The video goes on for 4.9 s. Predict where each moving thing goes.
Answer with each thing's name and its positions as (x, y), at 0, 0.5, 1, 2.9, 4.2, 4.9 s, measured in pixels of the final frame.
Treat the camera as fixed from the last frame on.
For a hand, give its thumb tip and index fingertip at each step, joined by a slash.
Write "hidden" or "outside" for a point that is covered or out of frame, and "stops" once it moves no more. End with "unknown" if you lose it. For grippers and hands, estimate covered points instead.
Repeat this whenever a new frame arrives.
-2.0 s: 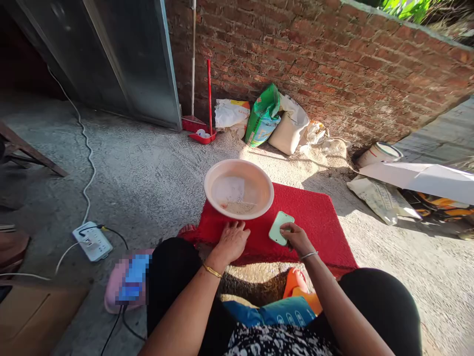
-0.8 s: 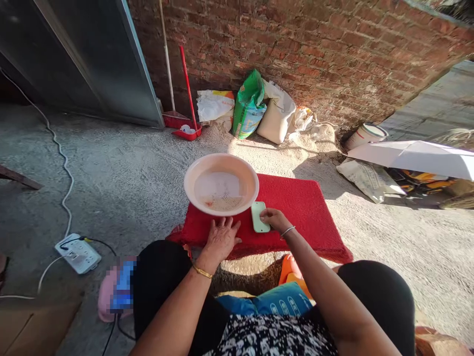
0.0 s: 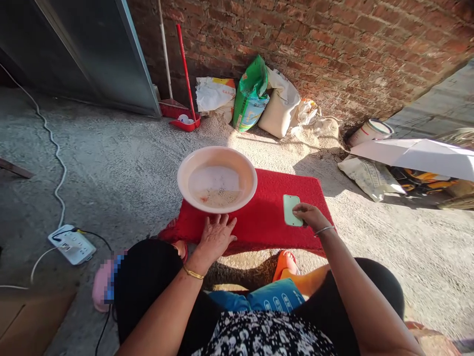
light green scrub brush: (293, 210) (300, 210) (309, 218) (306, 195) (325, 185) (288, 186)
left hand: (234, 236)/(235, 219) (234, 235)/(236, 219) (235, 235)/(236, 218) (230, 235)/(235, 219) (224, 234)/(233, 221) (224, 233)/(232, 221)
right hand: (293, 214)/(293, 212) (298, 213)/(300, 212) (307, 220)/(308, 218) (303, 197)/(305, 197) (320, 184)/(325, 185) unknown

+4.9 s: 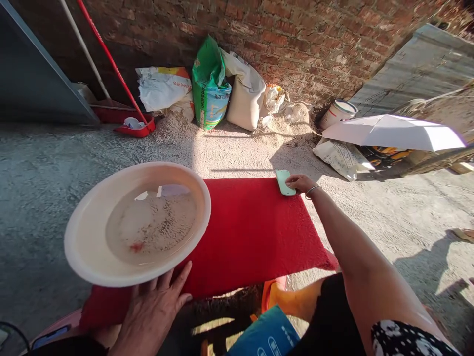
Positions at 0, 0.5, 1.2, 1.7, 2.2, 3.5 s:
light green scrub brush: (258, 198) (223, 206) (242, 211) (328, 212) (248, 225) (253, 259)
left hand: (177, 288)/(189, 264) (178, 289)/(189, 263) (220, 294)/(222, 257) (210, 281)/(215, 252) (209, 281)/(214, 251) (210, 275)/(213, 249)

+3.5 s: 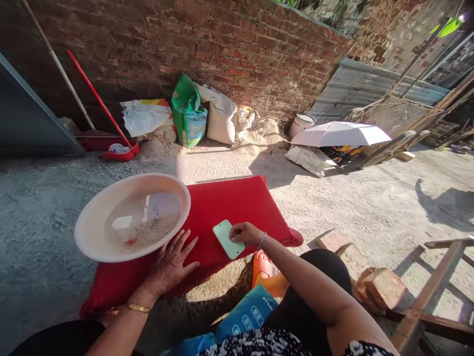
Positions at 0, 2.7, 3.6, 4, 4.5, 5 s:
light green scrub brush: (229, 239) hidden (220, 230) (255, 223) (180, 272) (290, 232)
left hand: (196, 260)/(197, 239) (200, 266)/(198, 241) (208, 291)/(201, 298) (218, 309)/(211, 315) (225, 341)/(218, 341) (225, 314)/(216, 319)

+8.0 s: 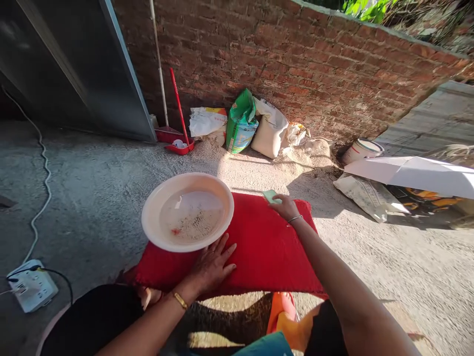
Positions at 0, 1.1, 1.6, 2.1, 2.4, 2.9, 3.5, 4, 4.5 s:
light green scrub brush: (273, 199) hidden (248, 220) (343, 234) (306, 216) (336, 233) (268, 209) (313, 217) (339, 246)

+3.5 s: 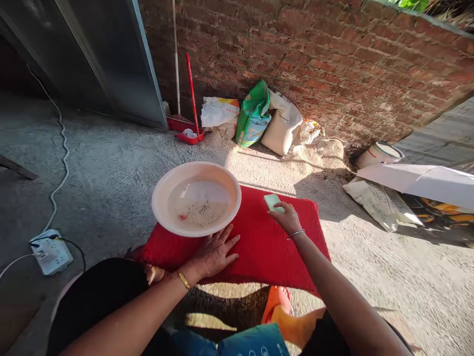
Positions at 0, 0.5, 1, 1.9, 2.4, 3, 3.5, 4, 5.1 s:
light green scrub brush: (274, 205) (320, 218) (344, 249) (328, 266) (325, 275) (313, 258) (234, 229) (233, 239) (226, 259)
left hand: (235, 255)/(239, 237) (235, 254)/(240, 237) (236, 253)/(240, 237) (236, 253)/(240, 236) (235, 252)/(239, 236) (236, 256)/(237, 243) (235, 294)/(231, 295) (230, 313)/(226, 311) (236, 333)/(236, 331)
right hand: (268, 212)/(273, 208) (312, 223)/(316, 222) (336, 254)/(340, 253) (327, 271)/(332, 267) (322, 282)/(326, 278) (305, 263)/(313, 261) (227, 225)/(236, 229) (226, 231)/(236, 242) (232, 256)/(236, 254)

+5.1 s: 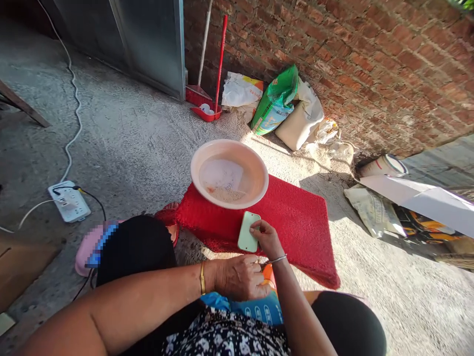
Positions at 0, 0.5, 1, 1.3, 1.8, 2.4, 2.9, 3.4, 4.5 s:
light green scrub brush: (249, 231) (284, 241) (324, 267) (291, 229) (263, 207) (356, 253) (268, 201) hidden (341, 236)
left hand: (263, 287)/(262, 286) (264, 291)/(264, 290) (265, 286)/(270, 284) (260, 250)/(266, 245) (261, 248)/(264, 246) (253, 231)/(256, 224) (252, 229)/(258, 219) stops
right hand: (256, 229)/(257, 229) (286, 241)/(287, 241) (324, 262)/(324, 263) (292, 228)/(290, 228) (257, 210)/(264, 203) (345, 248)/(351, 248) (262, 208)/(266, 199) unknown

